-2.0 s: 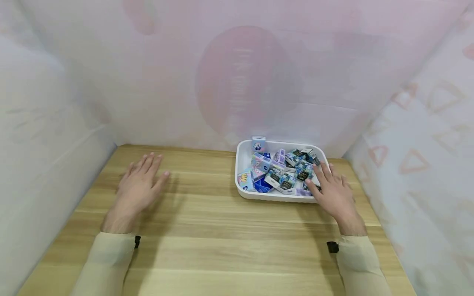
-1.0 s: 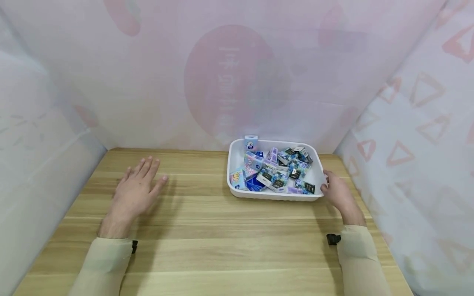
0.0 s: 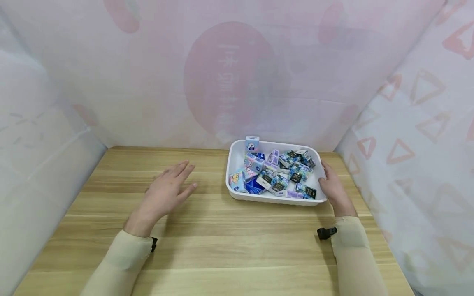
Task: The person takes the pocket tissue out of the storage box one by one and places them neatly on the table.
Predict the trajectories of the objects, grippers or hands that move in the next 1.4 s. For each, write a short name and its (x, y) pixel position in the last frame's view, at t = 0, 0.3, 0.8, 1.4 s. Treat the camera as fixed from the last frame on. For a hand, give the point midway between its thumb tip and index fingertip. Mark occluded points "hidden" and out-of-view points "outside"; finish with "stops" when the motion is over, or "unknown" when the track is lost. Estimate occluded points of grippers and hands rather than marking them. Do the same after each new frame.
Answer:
left hand: (189, 175) (210, 174) (240, 168) (255, 163)

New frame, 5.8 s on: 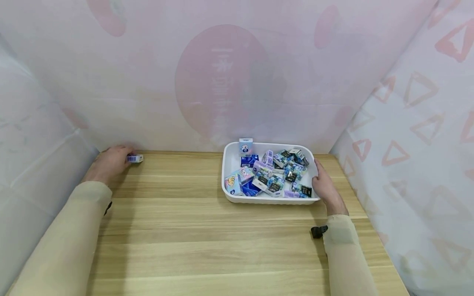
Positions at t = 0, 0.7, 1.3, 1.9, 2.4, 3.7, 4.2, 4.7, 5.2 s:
left hand: (126, 158) (124, 163) (142, 158) (178, 159) (201, 164) (236, 181) (236, 187) (236, 188) (239, 176)

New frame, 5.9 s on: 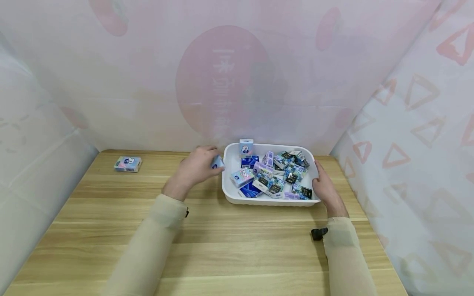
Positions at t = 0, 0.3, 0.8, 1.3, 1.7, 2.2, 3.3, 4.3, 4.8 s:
light blue cartoon tissue pack: (216, 163) (202, 160) (183, 158) (169, 158) (160, 161) (159, 161) (155, 163) stops
left hand: (217, 161) (203, 159) (182, 157) (165, 157) (157, 160) (154, 160) (177, 152) (224, 162) (242, 171)

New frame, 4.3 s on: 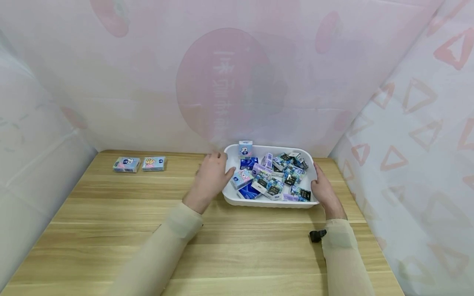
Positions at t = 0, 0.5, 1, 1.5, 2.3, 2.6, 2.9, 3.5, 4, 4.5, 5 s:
dark floral tissue pack: (261, 183) (261, 183) (261, 183) (262, 181) (264, 178) (261, 176) (256, 174) (239, 169) (220, 165) (203, 163) (191, 164)
left hand: (224, 163) (241, 172) (256, 181) (261, 184) (253, 182) (251, 179) (247, 173) (230, 168) (214, 165) (197, 163) (187, 164)

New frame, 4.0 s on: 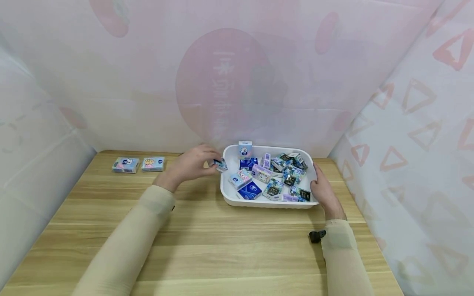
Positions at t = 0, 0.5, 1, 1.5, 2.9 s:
dark floral tissue pack: (220, 165) (203, 164) (190, 165) (183, 165) (179, 163)
left hand: (214, 165) (197, 164) (187, 164) (178, 167) (182, 164)

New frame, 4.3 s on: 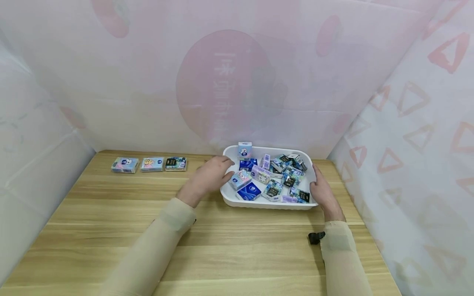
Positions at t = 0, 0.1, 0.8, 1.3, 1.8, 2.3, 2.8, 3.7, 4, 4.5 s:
pastel pink and blue cartoon tissue pack: (241, 179) (241, 179) (241, 179) (246, 177) (246, 177) (245, 168) (237, 159) (212, 154) (208, 155) (205, 158)

